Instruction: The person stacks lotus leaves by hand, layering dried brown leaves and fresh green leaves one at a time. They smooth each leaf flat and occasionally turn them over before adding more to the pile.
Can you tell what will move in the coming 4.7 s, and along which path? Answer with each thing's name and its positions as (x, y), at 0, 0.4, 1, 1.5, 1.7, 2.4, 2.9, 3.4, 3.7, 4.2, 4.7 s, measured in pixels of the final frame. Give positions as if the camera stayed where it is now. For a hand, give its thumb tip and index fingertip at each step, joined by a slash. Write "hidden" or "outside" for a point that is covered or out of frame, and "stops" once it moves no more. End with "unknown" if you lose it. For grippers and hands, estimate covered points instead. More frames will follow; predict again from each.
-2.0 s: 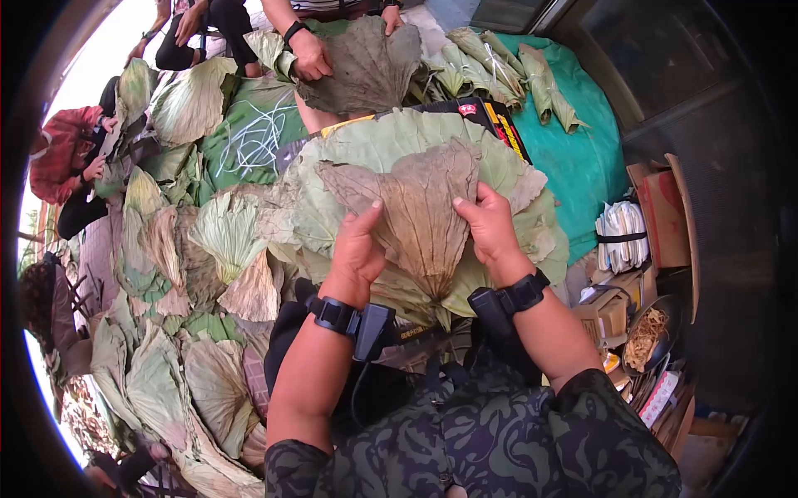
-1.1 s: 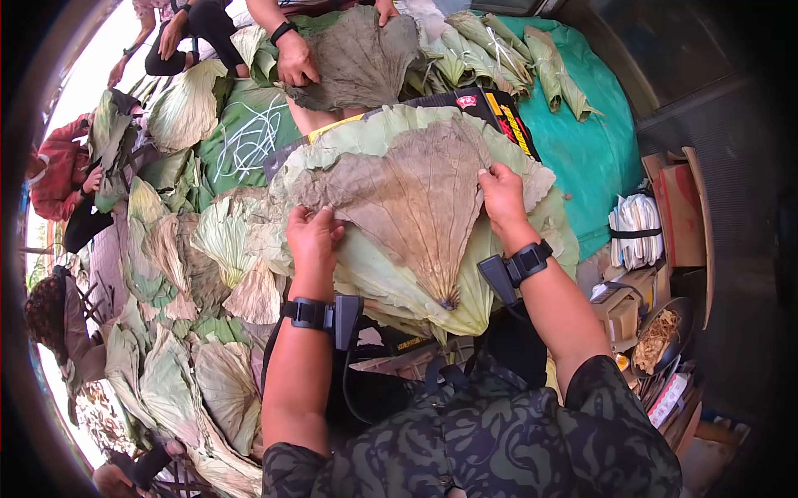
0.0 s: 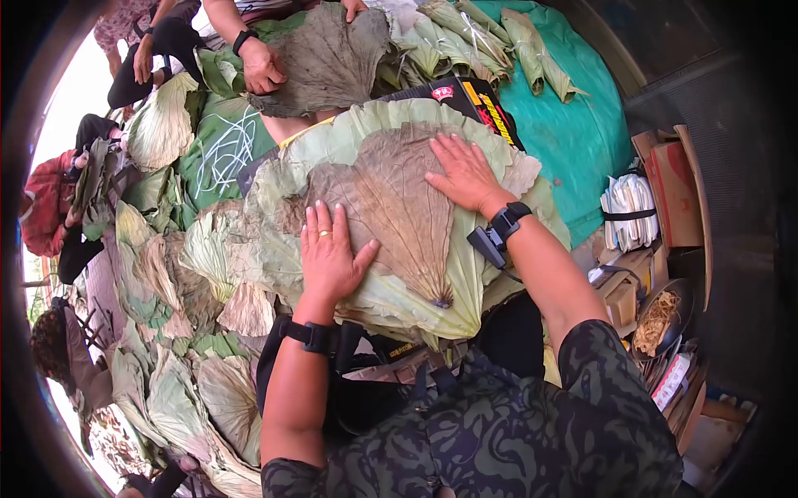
small dried brown lotus leaf: (393, 205) (393, 205) (382, 192) (385, 202) stops
large dried tan lotus leaf: (324, 62) (324, 62) (324, 62) (324, 62) (324, 62) (324, 62) (324, 62) (324, 62) (324, 62) (315, 99) (379, 69)
left hand: (372, 243)/(335, 204) (372, 243)/(335, 206) (397, 270)/(377, 232) (401, 267)/(379, 237) (384, 259)/(366, 229) (330, 213)/(283, 191) (384, 263)/(348, 226) (421, 301)/(409, 250) (433, 315)/(424, 264) (429, 316)/(419, 265) (397, 280)/(389, 227)
right hand: (428, 177)/(434, 140) (405, 212)/(405, 165) (328, 214)/(318, 213) (314, 196)/(297, 181) (346, 170)/(337, 141) (427, 161)/(438, 126) (452, 232)/(462, 191) (434, 232)/(434, 189) (439, 183)/(450, 138) (334, 97)/(344, 94) (518, 172)/(501, 148)

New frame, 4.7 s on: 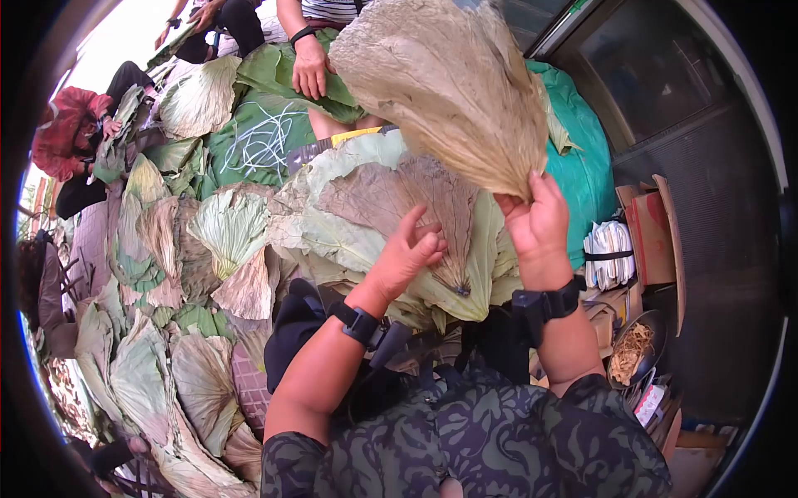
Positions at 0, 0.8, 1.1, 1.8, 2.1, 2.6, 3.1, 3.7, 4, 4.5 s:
large dried tan lotus leaf: (451, 90) (447, 192) (430, 195) (447, 202) (450, 180) (450, 180) (450, 180) (450, 180) (450, 180) hidden
pale green lotus leaf: (305, 68) (305, 68) (305, 68) (305, 68) (305, 68) (305, 68) (305, 68) (435, 79) (464, 146) (444, 197)
left hand: (438, 239)/(426, 210) (375, 194)/(364, 178) (359, 206)/(315, 186) (351, 234)/(318, 215) (391, 227)/(358, 183) (427, 258)/(407, 221) (425, 253)/(407, 219) (427, 242)/(419, 217) (417, 218)/(417, 204) (361, 222)/(344, 211)
right hand: (533, 171)/(522, 157) (491, 238)/(493, 230) (492, 237)/(494, 229) (521, 243)/(543, 226) (499, 200)/(519, 172) (499, 216)/(514, 193) (416, 118)/(452, 66) (483, 75)/(480, 69) (503, 207)/(501, 197) (472, 258)/(470, 271)

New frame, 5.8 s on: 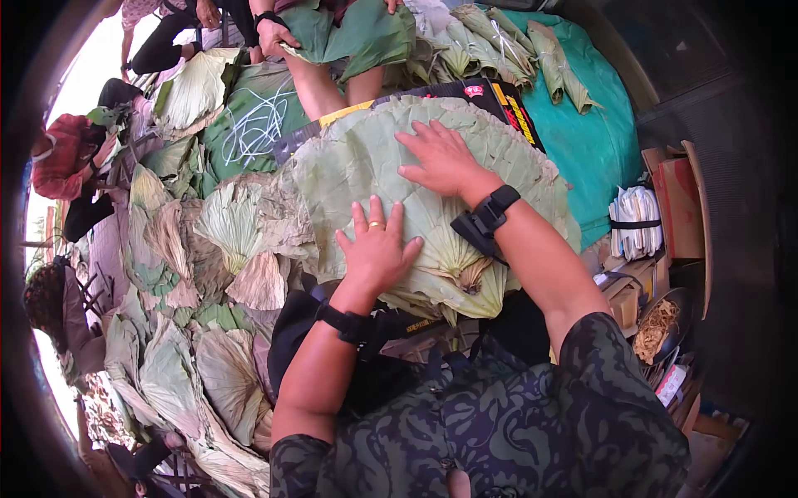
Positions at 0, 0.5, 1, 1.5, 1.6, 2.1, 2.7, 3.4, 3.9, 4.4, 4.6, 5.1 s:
large creased green lotus leaf: (343, 35) (343, 35) (343, 35) (343, 35) (343, 35) (410, 82) (487, 42) (427, 169) (446, 156) (439, 180) (436, 176) (413, 179)
left hand: (416, 241)/(394, 204) (391, 216)/(365, 183) (318, 221)/(299, 216) (318, 213)/(300, 203) (330, 204)/(314, 195) (379, 199)/(370, 186) (416, 212)/(423, 202) (361, 217)/(352, 199) (334, 196)/(333, 179) (312, 208)/(320, 202) (320, 206)/(324, 200) (277, 226)/(278, 223)
right hand: (408, 175)/(406, 139) (430, 245)/(425, 205) unknown

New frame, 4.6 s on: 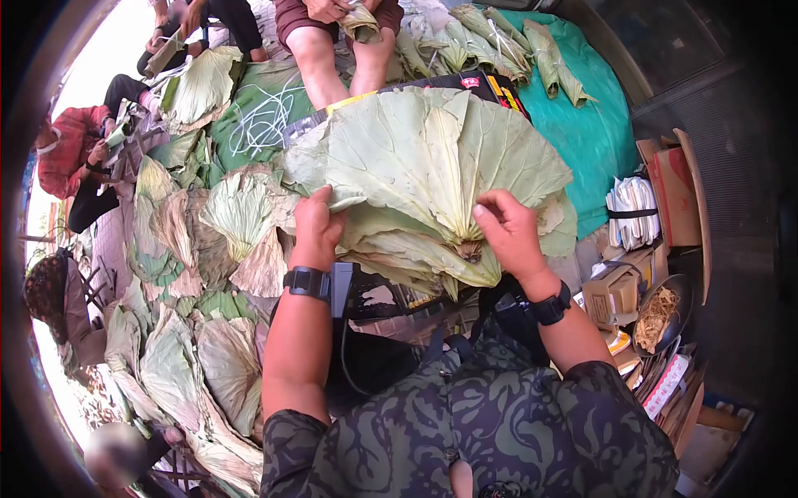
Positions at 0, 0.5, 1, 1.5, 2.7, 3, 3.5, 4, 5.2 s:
large creased green lotus leaf: (436, 159) (414, 163) (417, 166) (434, 167) stops
left hand: (326, 185)/(330, 181) (284, 206)/(285, 205) (259, 221)/(255, 230) (345, 213)/(316, 196) unknown
right hand: (473, 213)/(475, 206) (434, 240)/(415, 230) (434, 245)/(417, 240) (432, 251)/(415, 241) (501, 183)/(513, 161) (509, 200)/(521, 178) (447, 187)/(450, 158) (448, 186)/(452, 158) (455, 307)/(468, 249)

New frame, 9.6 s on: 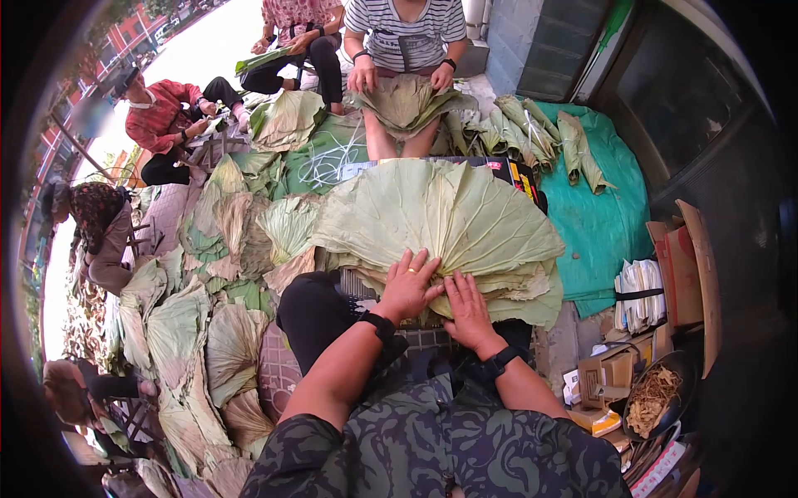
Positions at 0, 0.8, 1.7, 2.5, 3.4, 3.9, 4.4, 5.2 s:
split brown-green lotus leaf: (405, 100) (405, 100) (405, 100) (451, 105) (436, 200) (434, 208) (435, 207) (429, 222)
right hand: (447, 321)/(448, 279) (448, 323)/(452, 277) (415, 203)/(418, 158) (494, 138)/(506, 124) (427, 231)/(435, 214) (416, 252)/(422, 230) (417, 251)/(419, 233) (447, 215)/(456, 197)

